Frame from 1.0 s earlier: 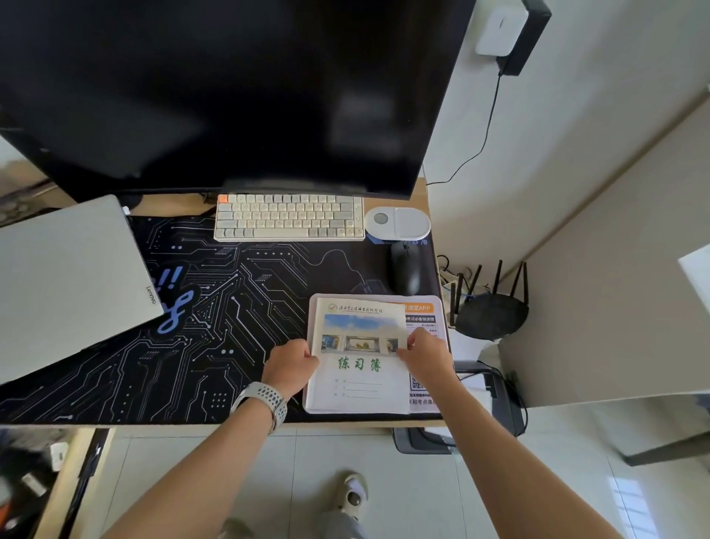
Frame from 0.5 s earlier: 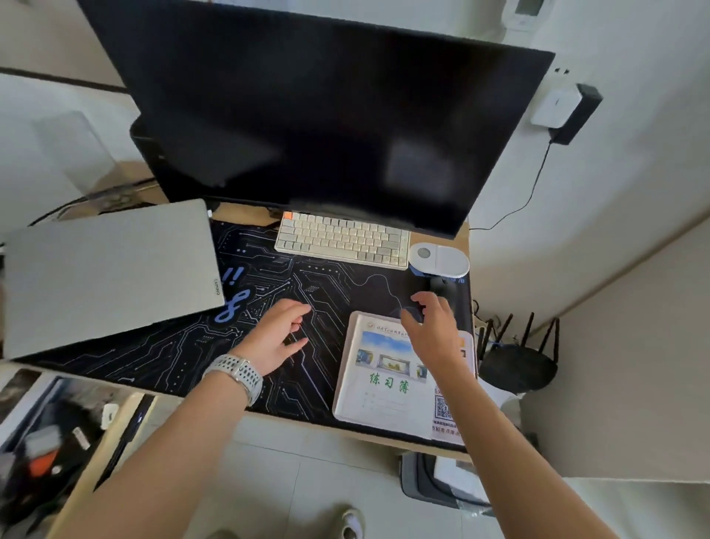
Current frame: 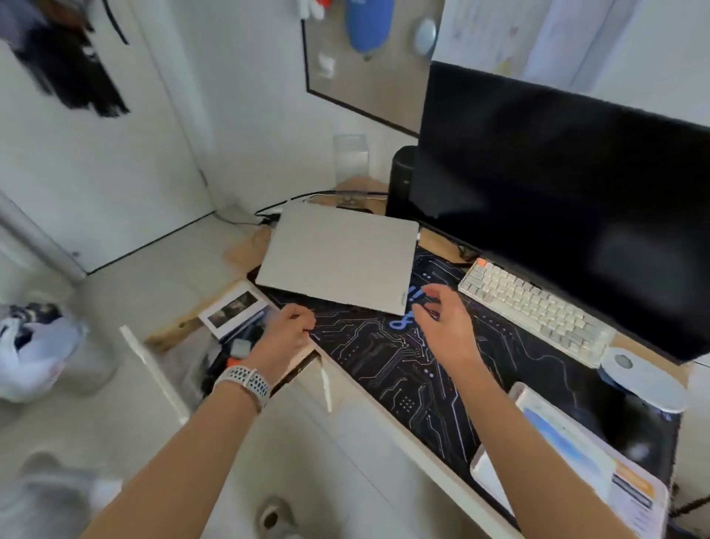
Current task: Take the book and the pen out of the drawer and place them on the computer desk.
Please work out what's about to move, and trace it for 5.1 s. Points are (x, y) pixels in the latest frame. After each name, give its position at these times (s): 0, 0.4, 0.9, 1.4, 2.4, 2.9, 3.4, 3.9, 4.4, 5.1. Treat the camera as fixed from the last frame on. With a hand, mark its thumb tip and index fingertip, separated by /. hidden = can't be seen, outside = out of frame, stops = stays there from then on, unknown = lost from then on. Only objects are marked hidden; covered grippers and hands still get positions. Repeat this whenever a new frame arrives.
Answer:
thin dark green pen: hidden hidden hidden hidden (238, 344) (300, 311) (590, 413) outside (651, 530) (643, 525)
left hand: (312, 322)/(315, 319) (214, 363)/(211, 364) (213, 389)/(211, 370) (236, 377)/(240, 373) (245, 358)/(248, 356) (312, 318)/(314, 313) (541, 410)/(546, 395) (544, 475)/(550, 449) (541, 464)/(551, 440) (414, 359)/(397, 328)
right hand: (415, 304)/(422, 285) (282, 313)/(287, 291) (254, 357)/(254, 352) (252, 381)/(257, 378) (259, 355)/(255, 344) (333, 335)/(332, 330) (580, 462)/(580, 463) outside outside (440, 379)/(465, 349)

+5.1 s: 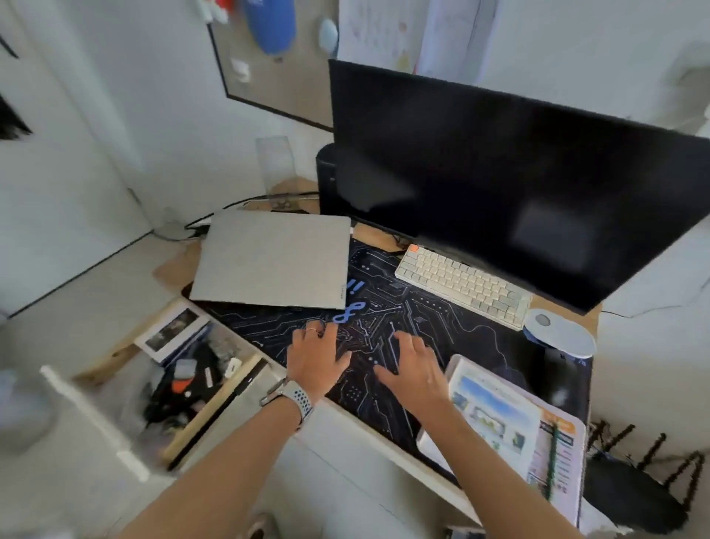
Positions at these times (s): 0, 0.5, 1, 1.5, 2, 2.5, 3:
wooden drawer with white front: (159, 383) (159, 383) (151, 372) (169, 368) (187, 355) (200, 334) (211, 328)
left hand: (350, 349)/(333, 321) (140, 400)/(121, 383) (82, 429)/(76, 401) (98, 442)/(94, 403) (136, 406)/(140, 363) (168, 378)/(175, 336) (177, 354)/(197, 314)
right hand: (375, 363)/(397, 331) (182, 402)/(194, 361) (84, 442)/(99, 420) (125, 441)/(121, 431) (172, 396)/(166, 387) (206, 368)/(202, 359) (218, 350)/(225, 336)

